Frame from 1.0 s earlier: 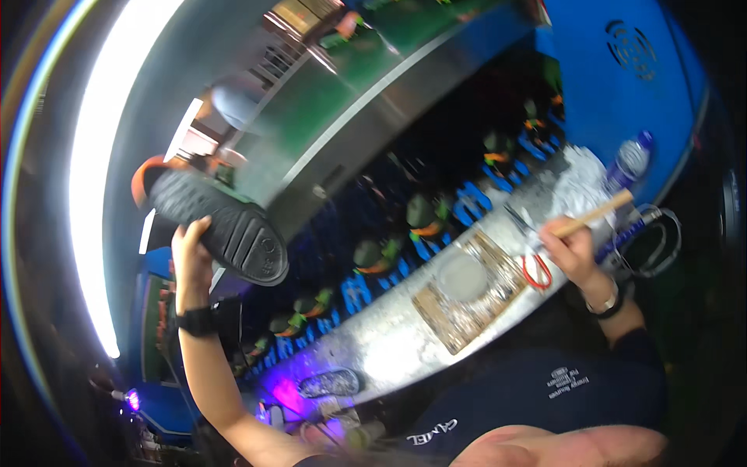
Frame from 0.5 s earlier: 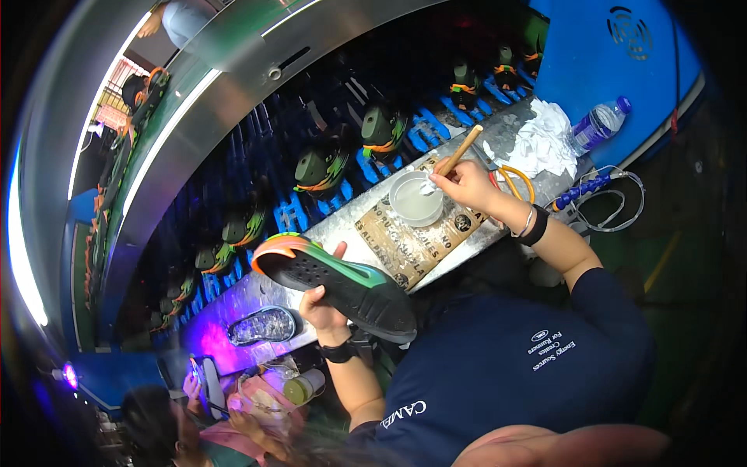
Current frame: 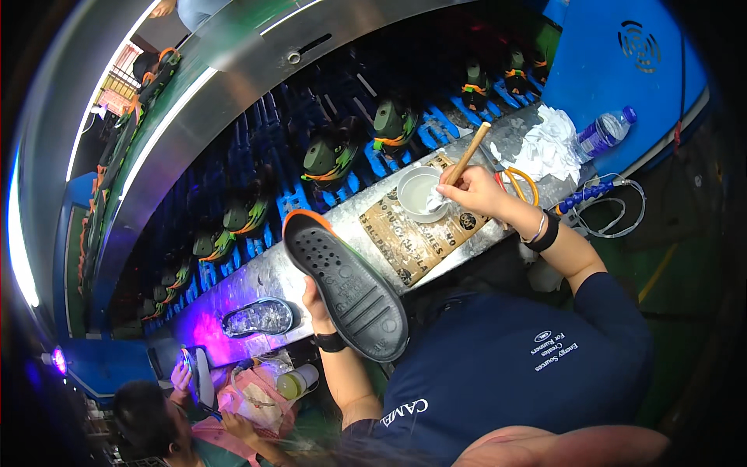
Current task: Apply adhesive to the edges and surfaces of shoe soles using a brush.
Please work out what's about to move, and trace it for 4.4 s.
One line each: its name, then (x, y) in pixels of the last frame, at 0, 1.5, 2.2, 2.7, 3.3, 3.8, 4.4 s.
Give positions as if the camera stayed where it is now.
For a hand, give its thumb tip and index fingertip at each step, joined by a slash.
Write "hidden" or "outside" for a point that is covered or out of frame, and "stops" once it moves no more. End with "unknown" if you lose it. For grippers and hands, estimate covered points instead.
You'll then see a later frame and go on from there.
black shoe sole with orange and green trim: (345, 287) (407, 287) (405, 282) (407, 278) (390, 261) stops
wooden-handled brush: (459, 167) (464, 183) (479, 169) (470, 180) (482, 218) (484, 214) (500, 163)
left hand: (304, 275)/(327, 251) (379, 245)/(396, 229) (386, 244)/(389, 216) (389, 242)/(384, 206) (376, 228)/(360, 188) (375, 226)/(359, 183) (355, 209)/(356, 177)
right hand: (441, 188)/(445, 187) (436, 213)/(437, 211) (442, 190)/(442, 188) (429, 199)/(432, 199) (442, 253)/(446, 253) (444, 252)/(447, 253) (464, 181)/(461, 181)

